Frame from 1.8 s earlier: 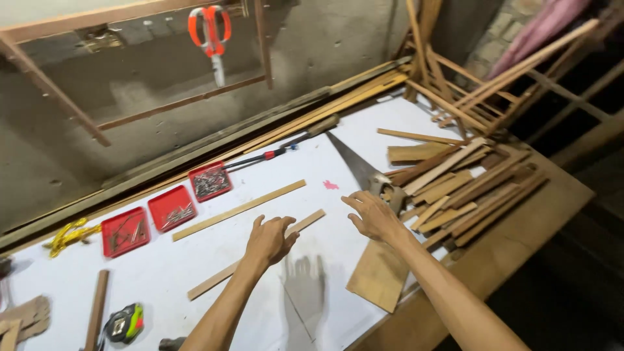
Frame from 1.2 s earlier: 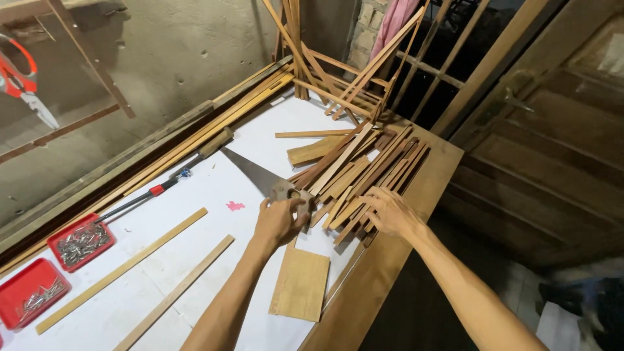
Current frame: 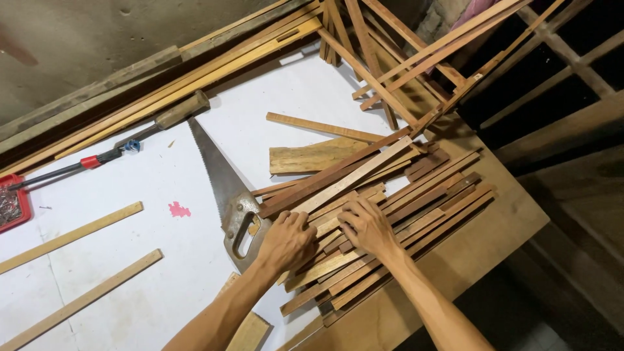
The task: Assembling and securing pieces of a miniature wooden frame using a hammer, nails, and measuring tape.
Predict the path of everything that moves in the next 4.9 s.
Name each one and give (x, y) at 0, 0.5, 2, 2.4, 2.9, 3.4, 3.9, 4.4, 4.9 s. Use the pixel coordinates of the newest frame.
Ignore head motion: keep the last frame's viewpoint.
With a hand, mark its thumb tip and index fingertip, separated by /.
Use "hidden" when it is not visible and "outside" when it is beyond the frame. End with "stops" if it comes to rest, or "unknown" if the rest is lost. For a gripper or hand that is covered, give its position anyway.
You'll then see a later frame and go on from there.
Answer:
short pale wooden strip: hidden (327, 214) outside (13, 350) (57, 340) outside (50, 346) stops
left hand: (310, 238)/(306, 230) (298, 222)/(302, 227) outside outside outside outside (53, 322)/(54, 309) (263, 265)/(263, 249) (297, 244)/(288, 246)
right hand: (344, 224)/(342, 217) (354, 203)/(346, 192) outside (35, 347)/(27, 344) (71, 335)/(66, 333) (58, 343)/(44, 330) (141, 305)/(123, 291) (334, 267)/(330, 249) (342, 239)/(337, 227)

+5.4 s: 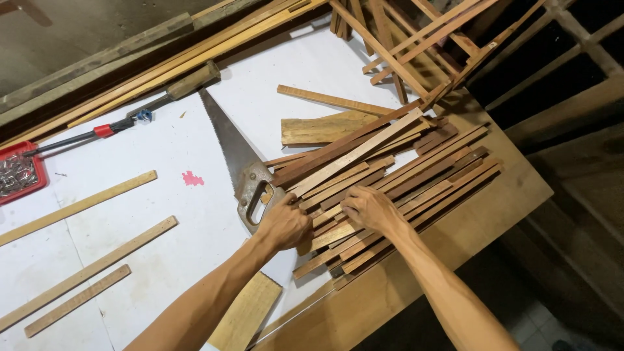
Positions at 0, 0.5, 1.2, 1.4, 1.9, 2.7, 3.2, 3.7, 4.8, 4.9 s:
short pale wooden strip: (78, 301) (78, 301) (78, 301) (78, 301) (78, 301) (78, 301) (78, 301) (82, 304) (91, 304) (89, 304)
short reddish-brown wooden strip: hidden (334, 182) (171, 207) (76, 243) outside (95, 310) (82, 316) (90, 312) (98, 312) (96, 312)
left hand: (303, 220)/(292, 233) (310, 187)/(305, 194) (142, 227)/(150, 232) (46, 268)/(54, 274) outside (52, 336)/(60, 329) outside/(25, 326) (42, 350)/(43, 335) (59, 332)/(66, 329) (57, 332)/(63, 328)
right hand: (345, 209)/(343, 206) (361, 178)/(356, 162) (199, 199)/(185, 180) (102, 234)/(76, 213) (31, 292)/(8, 268) (120, 304)/(111, 290) (118, 302)/(118, 277) (123, 298)/(125, 275) (122, 312)/(113, 295) (124, 311)/(116, 295)

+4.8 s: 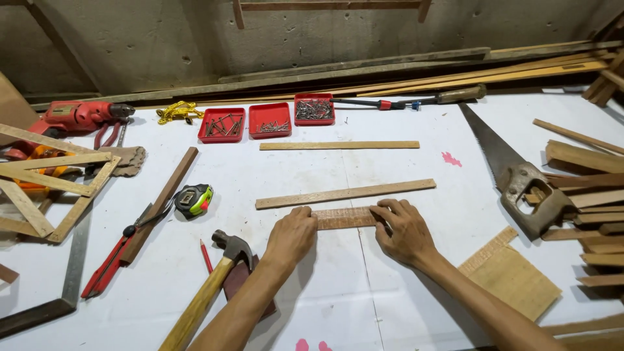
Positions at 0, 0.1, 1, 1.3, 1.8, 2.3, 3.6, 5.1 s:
short pale wooden strip: (343, 213) (342, 213) (343, 214) (343, 214) (340, 217) (346, 218) (344, 186) (340, 186)
left hand: (306, 225)/(305, 229) (307, 224)/(306, 225) (309, 226)/(312, 220) (310, 229)/(312, 223) (309, 236)/(311, 223) (312, 223)/(312, 221) (318, 199)/(314, 192) (325, 203)/(316, 198)
right hand: (380, 226)/(376, 209) (380, 227)/(375, 211) (380, 222)/(377, 209) (380, 225)/(379, 207) (376, 230)/(376, 214) (384, 222)/(379, 210) (379, 194)/(377, 176) (375, 200)/(375, 189)

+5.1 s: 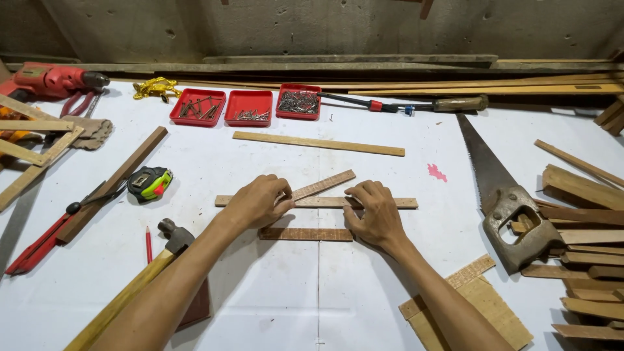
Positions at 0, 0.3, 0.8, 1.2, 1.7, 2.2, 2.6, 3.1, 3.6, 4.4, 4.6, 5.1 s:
short pale wooden strip: (314, 188) (307, 193) (307, 193) (307, 193) (307, 185) (308, 181) (304, 183) (257, 171) (261, 181) (268, 184) stops
long yellowish wooden strip: (319, 143) (319, 143) (319, 145) (315, 168) stops
left hand: (292, 205)/(284, 199) (294, 180)/(292, 169) (291, 146)/(303, 147) (285, 165)/(300, 171) (288, 195)/(280, 197) (286, 196)/(281, 195) (270, 200)/(274, 190) (224, 194)/(228, 185) (223, 196)/(232, 188) (226, 199)/(221, 195) (225, 197)/(219, 198) (223, 195)/(221, 199)
right hand: (348, 209)/(350, 197) (347, 187)/(350, 177) (344, 156)/(339, 151) (342, 180)/(339, 174) (338, 190)/(338, 172) (335, 192)/(344, 169) (330, 195)/(342, 166) (273, 190)/(273, 166) (274, 189)/(282, 182) (320, 171)/(319, 169) (319, 172)/(316, 169) (317, 170)/(313, 164)

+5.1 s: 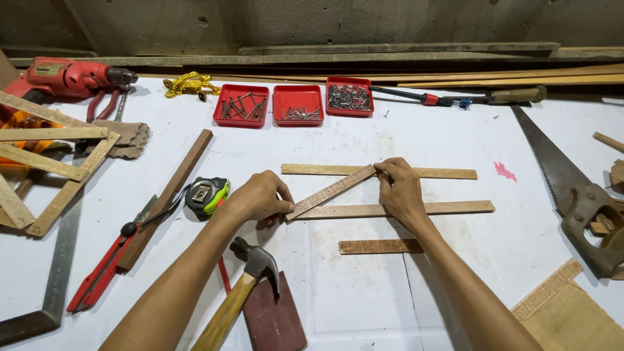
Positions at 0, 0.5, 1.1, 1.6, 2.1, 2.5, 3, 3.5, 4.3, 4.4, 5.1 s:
left hand: (291, 208)/(287, 212) (291, 210)/(288, 209) (287, 178)/(284, 158) (290, 177)/(280, 176) (292, 178)/(289, 158) (297, 216)/(285, 197) (297, 219)/(289, 214) stops

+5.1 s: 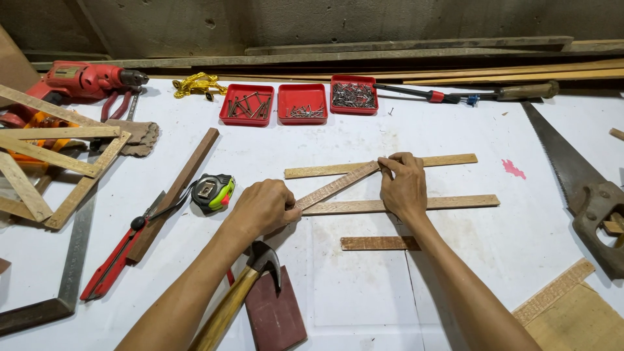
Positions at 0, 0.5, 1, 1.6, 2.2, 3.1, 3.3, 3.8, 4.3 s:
green and black tape measure: (213, 193) (213, 193) (213, 193) (221, 188) (235, 192) (276, 195) (249, 177) (272, 152) (257, 145)
left hand: (298, 214)/(290, 211) (299, 214)/(288, 210) (296, 213)/(287, 210) (224, 206)/(215, 163) (236, 218)/(231, 177) (271, 211)/(267, 202) (242, 182)/(239, 180) (257, 137)/(252, 147) (255, 151)/(257, 138)
right hand: (384, 170)/(381, 163) (383, 170)/(381, 164) (382, 172)/(382, 164) (267, 180)/(269, 165) (251, 190)/(258, 183) (335, 237)/(336, 234) (315, 212)/(315, 205) (276, 170)/(280, 172) (291, 174)/(294, 181)

